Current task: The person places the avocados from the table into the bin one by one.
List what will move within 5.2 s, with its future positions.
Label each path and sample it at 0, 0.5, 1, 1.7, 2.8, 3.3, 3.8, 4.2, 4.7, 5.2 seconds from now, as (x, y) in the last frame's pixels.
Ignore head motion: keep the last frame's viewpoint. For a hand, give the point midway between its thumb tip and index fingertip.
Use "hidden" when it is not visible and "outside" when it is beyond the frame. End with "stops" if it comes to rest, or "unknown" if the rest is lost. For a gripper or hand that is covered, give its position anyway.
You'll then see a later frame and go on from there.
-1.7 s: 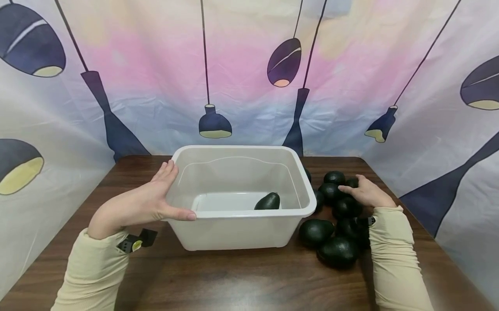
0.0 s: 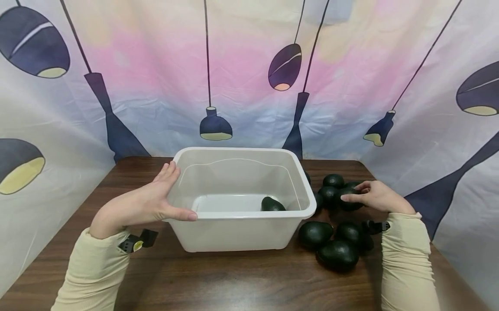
dark green avocado: (351, 199) (353, 174) (347, 160) (315, 169) hidden (249, 209) stops
right hand: (344, 194) (354, 171) (348, 156) (311, 168) (306, 172) (350, 169) (366, 191) (356, 206) (342, 209) (328, 205)

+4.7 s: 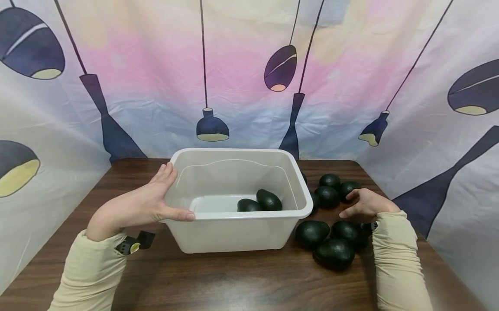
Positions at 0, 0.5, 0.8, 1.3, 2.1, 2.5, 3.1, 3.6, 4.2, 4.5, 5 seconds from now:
dark green avocado: (312, 233) (312, 233) (312, 233) (311, 231) (332, 195) (336, 174) (329, 160) (297, 172) (266, 197) (252, 209) (252, 209)
right hand: (338, 208) (325, 204) (306, 210) (293, 222) (321, 185) (336, 165) (332, 152) (298, 167) (302, 168) (321, 162) (312, 190)

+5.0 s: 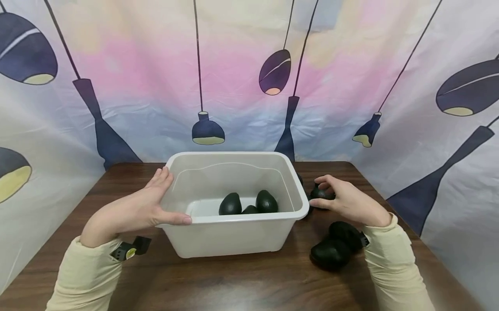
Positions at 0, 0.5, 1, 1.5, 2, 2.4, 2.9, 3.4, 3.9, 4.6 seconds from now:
dark green avocado: (345, 235) (345, 235) (345, 235) (345, 235) (343, 233) (338, 214) (333, 177) (318, 160) (299, 165) (291, 178)
right hand: (308, 190) (343, 201) (346, 214) (330, 209) (328, 213) (328, 197) (332, 167) (324, 154) (306, 159) (293, 171)

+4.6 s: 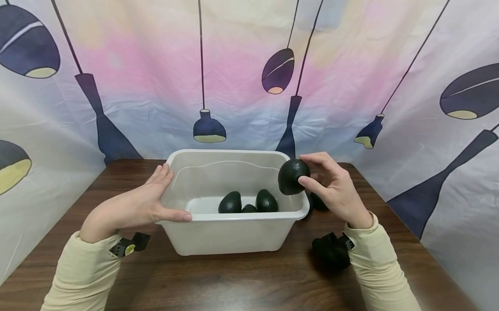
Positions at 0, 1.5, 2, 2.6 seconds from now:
dark green avocado: (331, 254) (331, 254) (330, 251) (328, 185)
right hand: (294, 171) (316, 229) (314, 233) (324, 176)

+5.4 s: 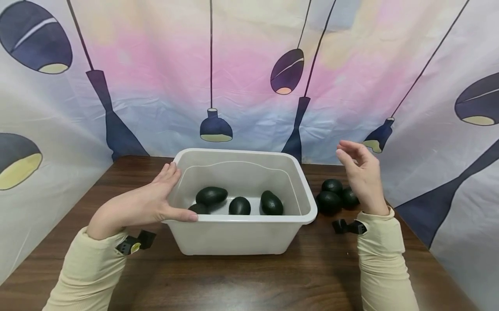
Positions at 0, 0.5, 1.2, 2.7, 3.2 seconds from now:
dark green avocado: (328, 202) (328, 202) (328, 201) (341, 153) (322, 154)
right hand: (333, 147) (318, 183) (318, 196) (342, 144) (323, 147)

